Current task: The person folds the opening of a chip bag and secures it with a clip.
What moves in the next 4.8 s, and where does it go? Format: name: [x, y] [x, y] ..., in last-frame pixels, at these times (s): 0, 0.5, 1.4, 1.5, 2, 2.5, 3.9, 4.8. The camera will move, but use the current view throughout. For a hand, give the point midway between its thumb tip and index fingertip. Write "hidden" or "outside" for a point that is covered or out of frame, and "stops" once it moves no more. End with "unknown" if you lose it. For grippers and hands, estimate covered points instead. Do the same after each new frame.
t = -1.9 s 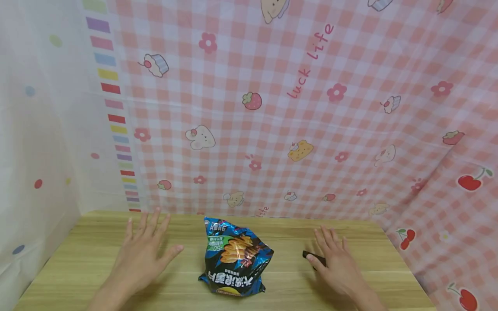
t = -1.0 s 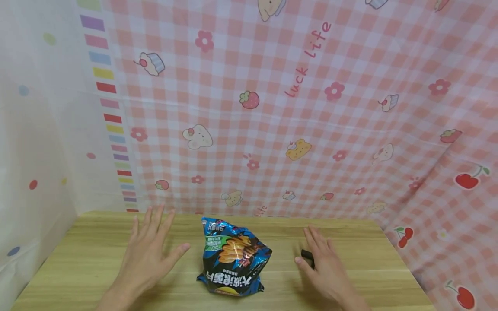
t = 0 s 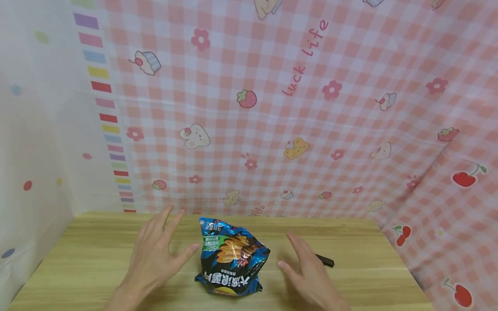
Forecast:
left hand: [193, 224] [203, 223] [229, 224] [231, 223] [237, 224] stops
right hand: [280, 242] [270, 244] [258, 250] [257, 250] [259, 250] stops

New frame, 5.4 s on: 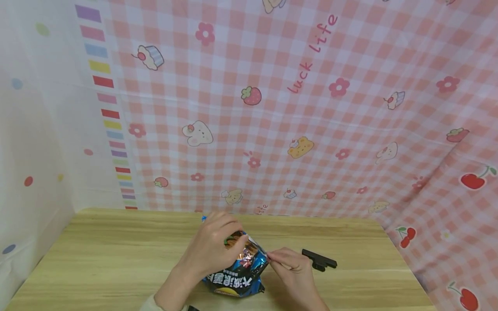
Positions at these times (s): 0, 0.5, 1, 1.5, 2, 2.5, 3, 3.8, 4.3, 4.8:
right hand: [265, 253] [264, 252] [264, 248] [257, 252] [258, 253] [259, 253] [259, 254] [270, 253] [287, 250] [298, 252]

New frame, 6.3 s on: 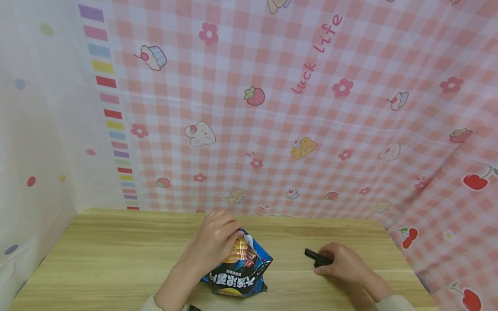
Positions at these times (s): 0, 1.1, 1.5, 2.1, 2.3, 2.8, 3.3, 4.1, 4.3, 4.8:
black bag clip: [321, 258] [323, 252] [321, 250] [312, 249] [307, 248] [299, 249] [288, 252] [270, 253] [267, 252] [260, 246]
right hand: [312, 259] [316, 252] [314, 249] [306, 249] [303, 248] [295, 247] [285, 249] [268, 249] [266, 248] [260, 241]

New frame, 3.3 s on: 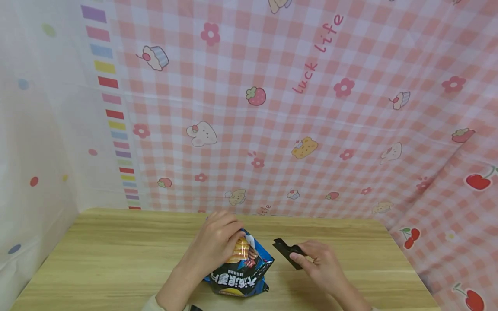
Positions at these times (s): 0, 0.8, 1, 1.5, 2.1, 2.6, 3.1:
black bag clip: [289, 252] [271, 253] [269, 251] [262, 246] [258, 243] stops
right hand: [287, 249] [270, 249] [268, 248] [261, 241] [257, 238] [257, 235] [260, 231]

